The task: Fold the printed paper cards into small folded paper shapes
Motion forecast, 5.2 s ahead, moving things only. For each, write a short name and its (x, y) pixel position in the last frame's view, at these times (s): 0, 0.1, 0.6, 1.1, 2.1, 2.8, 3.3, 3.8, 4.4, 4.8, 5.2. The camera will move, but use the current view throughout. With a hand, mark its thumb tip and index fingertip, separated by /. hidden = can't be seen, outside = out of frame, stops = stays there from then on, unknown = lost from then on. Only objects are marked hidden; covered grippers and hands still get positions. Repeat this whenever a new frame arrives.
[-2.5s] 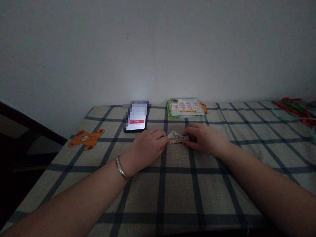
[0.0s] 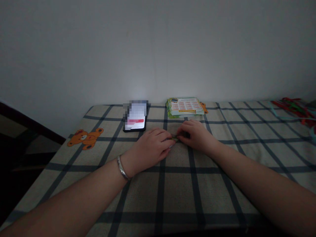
left hand: (171, 148)/(174, 144) (171, 149)/(175, 144) (170, 150)/(179, 141) (170, 150)/(178, 142) (172, 151)/(180, 139) (171, 149)/(178, 142) (171, 149)/(178, 142) (168, 146)/(176, 142) (166, 141)/(178, 134) (168, 143)/(175, 135) (170, 146)/(176, 137)
right hand: (180, 136)/(179, 137) (180, 136)/(179, 137) (181, 136)/(180, 135) (182, 137)/(179, 131) (183, 136)/(180, 129) (183, 137)/(179, 133) (181, 136)/(179, 136) (181, 137)/(179, 138) (181, 136)/(180, 137) stops

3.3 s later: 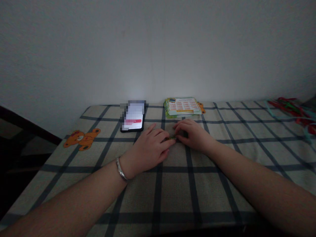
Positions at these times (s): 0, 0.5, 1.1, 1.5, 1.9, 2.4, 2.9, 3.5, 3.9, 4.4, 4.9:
left hand: (168, 149)/(175, 142) (165, 146)/(173, 142) (164, 141)/(175, 134) (166, 143)/(172, 135) (168, 146)/(174, 137) stops
right hand: (178, 136)/(177, 136) (179, 137)/(176, 138) (179, 136)/(177, 137) (178, 134)/(178, 135) (178, 134)/(179, 135) (179, 137)/(178, 137) (179, 136)/(179, 137) (181, 136)/(178, 136) (185, 136)/(183, 137) (182, 136)/(178, 135) (184, 134)/(179, 136)

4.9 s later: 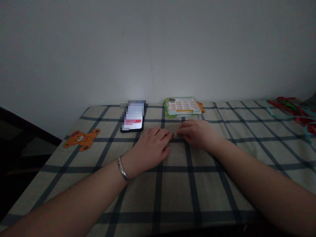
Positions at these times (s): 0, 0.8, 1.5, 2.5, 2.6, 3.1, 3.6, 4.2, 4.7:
left hand: (169, 147)/(173, 136) (166, 146)/(171, 129) (162, 142)/(171, 133) (163, 135)/(169, 132) (163, 136)/(169, 134) (163, 139)/(165, 139) (160, 138)/(162, 139) (161, 138)/(167, 132) (161, 139)/(165, 132)
right hand: (184, 134)/(178, 136) (177, 138)/(172, 133) (180, 133)/(178, 133) (180, 131)/(176, 129) (178, 135)/(173, 132) (182, 137)/(181, 136) (179, 136)/(180, 136) (180, 134)/(177, 132) (181, 137)/(179, 136)

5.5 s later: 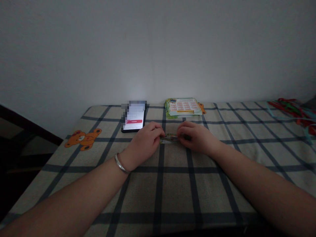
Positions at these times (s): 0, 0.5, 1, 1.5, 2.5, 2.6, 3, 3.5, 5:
left hand: (157, 136)/(164, 137) (161, 139)/(163, 138) (164, 140)/(163, 140) (168, 147)/(171, 128) (167, 140)/(167, 140) (165, 139)/(164, 139) (163, 137)/(166, 138) (169, 149)/(170, 140) (171, 149)/(177, 141)
right hand: (180, 139)/(178, 139) (180, 144)/(177, 141) (180, 141)/(178, 141) (179, 138)/(181, 140) (178, 139)/(176, 132) (178, 139)/(176, 133) (179, 138)/(178, 138) (181, 137)/(180, 138) (180, 134)/(180, 128)

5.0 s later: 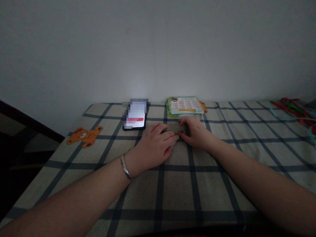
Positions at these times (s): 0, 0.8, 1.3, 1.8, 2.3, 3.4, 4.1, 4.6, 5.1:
folded printed paper card: (175, 134) (177, 134) (177, 134) (178, 134) (176, 135) (173, 138) (169, 137) stops
left hand: (172, 147)/(179, 139) (174, 148)/(180, 139) (174, 149)/(180, 139) (173, 149)/(179, 139) (172, 149)/(180, 139) (171, 144)/(174, 137) (171, 142)/(170, 139) stops
right hand: (181, 133)/(181, 127) (183, 133)/(180, 127) (182, 133)/(180, 127) (183, 131)/(180, 127) (182, 132)/(180, 131) (180, 137)/(179, 136) (181, 138)/(178, 138) (180, 139)/(179, 139) (178, 139)/(178, 141)

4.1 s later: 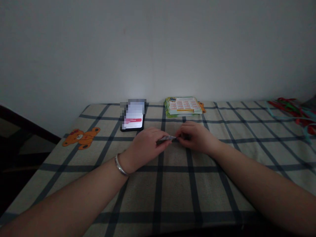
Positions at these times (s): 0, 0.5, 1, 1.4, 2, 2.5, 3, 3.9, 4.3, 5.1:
left hand: (170, 142)/(169, 140) (169, 140)/(167, 142) (169, 140)/(168, 142) (170, 141)/(169, 143) (170, 141)/(168, 143) (169, 141)/(169, 142) (170, 142)/(170, 143) (169, 139)/(168, 141) (168, 139)/(168, 134) (161, 138)/(165, 138)
right hand: (180, 139)/(177, 139) (179, 140)/(177, 140) (177, 140)/(177, 142) (176, 142)/(176, 143) (176, 142)/(175, 142) (178, 142)/(176, 141) (177, 144)/(176, 143) (180, 141)/(178, 140) (179, 138)/(176, 137) (179, 137)/(175, 135)

